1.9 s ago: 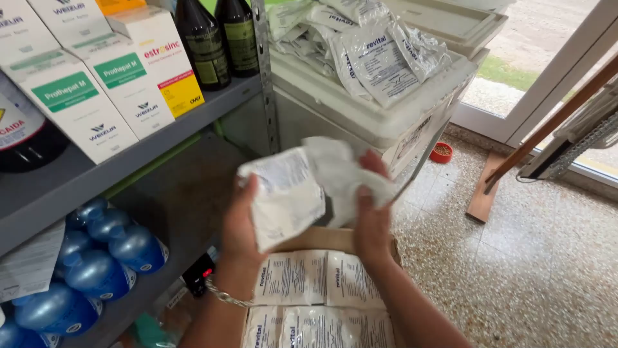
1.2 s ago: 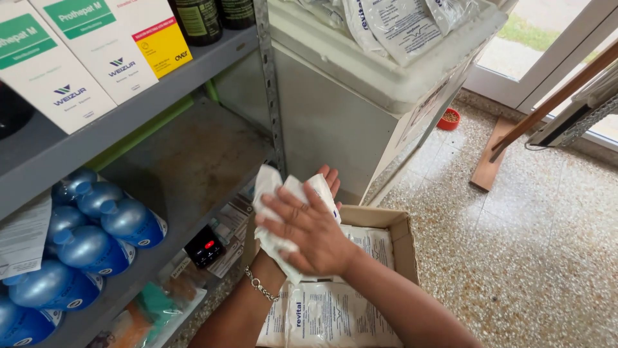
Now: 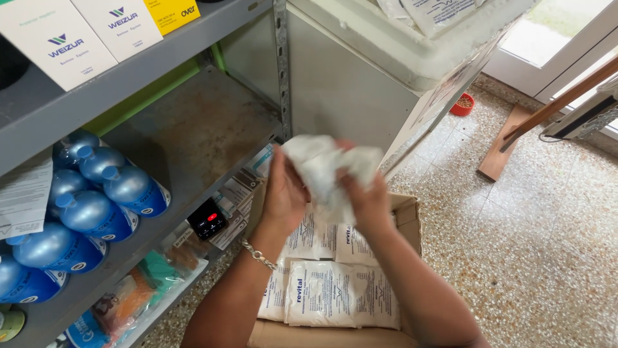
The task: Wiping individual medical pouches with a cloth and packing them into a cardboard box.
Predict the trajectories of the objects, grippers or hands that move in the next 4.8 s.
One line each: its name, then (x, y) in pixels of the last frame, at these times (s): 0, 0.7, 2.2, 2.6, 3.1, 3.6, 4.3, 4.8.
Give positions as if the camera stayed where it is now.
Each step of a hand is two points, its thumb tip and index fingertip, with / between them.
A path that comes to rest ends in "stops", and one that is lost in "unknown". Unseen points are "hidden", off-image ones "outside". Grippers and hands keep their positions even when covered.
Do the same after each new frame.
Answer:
white wiping cloth: (353, 169) (366, 161) (357, 154) (338, 175) (334, 177) (336, 175) (333, 174) (376, 151)
white Revital pouch: (311, 169) (296, 149) (313, 180) (330, 217) (330, 229) (334, 234) stops
left hand: (274, 148)/(305, 138) (277, 149)/(301, 126) (298, 178)/(317, 155) (316, 211)/(320, 193) (303, 227)/(298, 210) (343, 258)/(351, 232) (338, 268)/(358, 245) (354, 258)/(364, 226)
right hand: (342, 172)/(345, 163) (333, 160)/(349, 146) (353, 159)/(340, 158) (334, 188)/(337, 189) (339, 174)/(336, 161) (338, 170)/(336, 155) (339, 172)/(337, 158) (400, 145)/(392, 133)

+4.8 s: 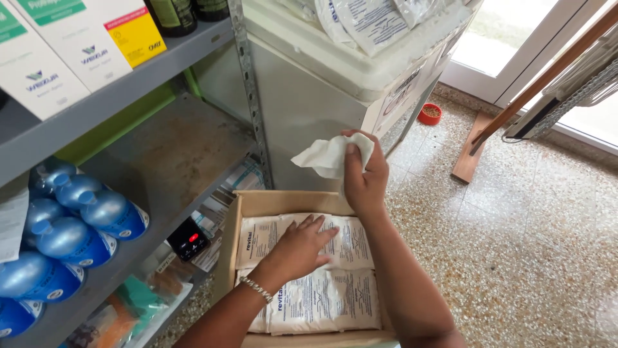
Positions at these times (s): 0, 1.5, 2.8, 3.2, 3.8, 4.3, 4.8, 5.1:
white wiping cloth: (333, 155) (304, 185) (306, 150) (321, 169) (306, 177) (318, 159) (307, 174) (307, 175)
white Revital pouch: hidden outside (256, 175) (301, 201) (308, 205) (295, 194) (299, 206) (298, 211)
left hand: (328, 259)/(336, 228) outside (263, 173)/(273, 158) (229, 167)/(278, 160) (310, 200)/(302, 197) (298, 192)/(290, 196) (304, 202)/(297, 194) (307, 205)/(297, 190)
right hand: (352, 147)/(345, 137) (307, 190)/(299, 172) (286, 165)/(289, 146) (319, 188)/(308, 171) (308, 190)/(302, 174) (302, 179)/(309, 154) (298, 182)/(297, 166) (299, 186)/(296, 168)

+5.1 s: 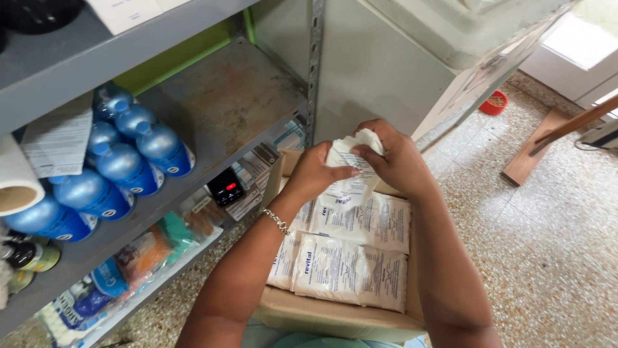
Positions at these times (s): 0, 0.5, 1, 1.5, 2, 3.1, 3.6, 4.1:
white wiping cloth: (367, 141) (386, 122) (327, 118) (288, 163) (270, 169) (393, 124) (288, 171) (329, 125)
white Revital pouch: (349, 178) (318, 141) (311, 191) (337, 166) (328, 157) (335, 161) (327, 142) (311, 167)
left hand: (359, 173)/(351, 156) (302, 119)/(342, 111) (302, 135)/(338, 120) (313, 152)/(355, 116) (277, 153)/(306, 120) (293, 122)/(357, 126) (274, 127)/(338, 126) (262, 133)/(326, 123)
right hand: (356, 151)/(357, 132) (361, 114)/(373, 105) (313, 161)/(316, 122) (295, 215)/(272, 186) (282, 217)/(277, 197) (369, 128)/(377, 128) (285, 213)/(278, 184) (315, 172)/(323, 118)

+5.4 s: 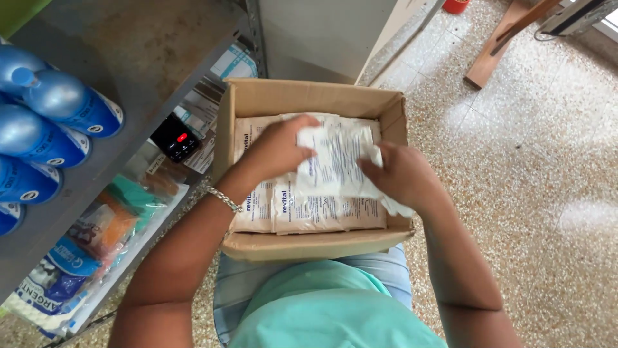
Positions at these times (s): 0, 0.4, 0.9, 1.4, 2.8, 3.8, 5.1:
white wiping cloth: (388, 193) (399, 171) (351, 105) hidden (303, 104) (297, 100) (343, 91)
white Revital pouch: (336, 160) (355, 199) stops
white Revital pouch: hidden hidden hidden hidden outside outside (296, 57)
left hand: (314, 157)/(322, 125) (325, 189)/(339, 180) (327, 187)/(337, 181) (359, 101)/(353, 95) outside outside (255, 30)/(278, 38)
right hand: (355, 166)/(371, 171) (389, 175)/(402, 154) (345, 118)/(350, 77) (310, 101)/(326, 113) (310, 107)/(290, 99) (308, 104)/(292, 90) (316, 60)/(326, 61)

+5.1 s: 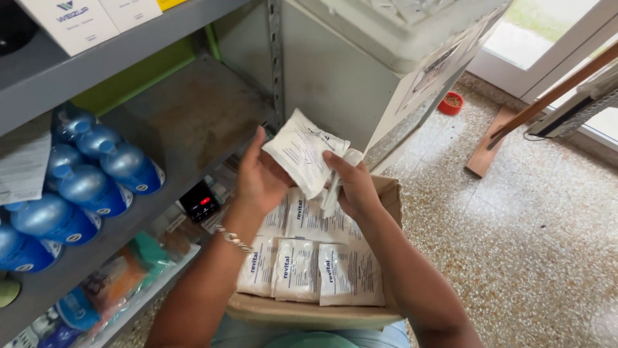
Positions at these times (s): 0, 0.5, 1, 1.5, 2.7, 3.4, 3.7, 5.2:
white wiping cloth: (340, 179) (341, 153) (263, 189) (307, 133) (332, 169) (263, 212) (289, 206) (300, 197)
white Revital pouch: (304, 152) (267, 166) (299, 164) (293, 185) (284, 170) (283, 178) (286, 174) (278, 164)
left hand: (275, 133)/(292, 138) (250, 163)/(268, 143) (258, 224)/(261, 171) (250, 207)/(266, 153) (241, 151)/(285, 137) (257, 162)/(285, 142) (249, 167)/(281, 144) (253, 162)/(276, 141)
right hand: (320, 155)/(328, 155) (363, 141)/(357, 137) (261, 247)/(248, 187) (304, 165)/(304, 129) (313, 156)/(312, 155) (268, 227)/(263, 216) (277, 224)/(270, 197) (295, 199)/(293, 172)

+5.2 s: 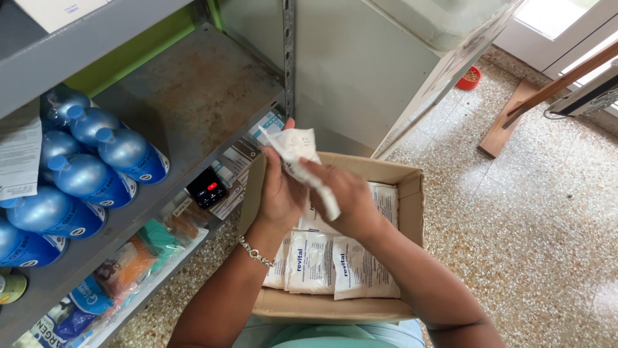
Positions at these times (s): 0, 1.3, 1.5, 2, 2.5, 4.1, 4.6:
white wiping cloth: (317, 189) (304, 225) (318, 227) (344, 246) (301, 234) (309, 199) hidden
white Revital pouch: (293, 152) (293, 257) (281, 249) (307, 284) (286, 272) hidden hidden
left hand: (265, 150)/(288, 124) (276, 262)/(277, 245) (267, 246)/(269, 228) (277, 290)/(292, 254) (249, 286)/(264, 278) outside unknown
right hand: (311, 190)/(309, 162) (289, 246)/(288, 218) (310, 261)/(302, 222) (324, 264)/(320, 227) (295, 255)/(292, 224) (314, 207)/(305, 184) (312, 187)/(310, 185)

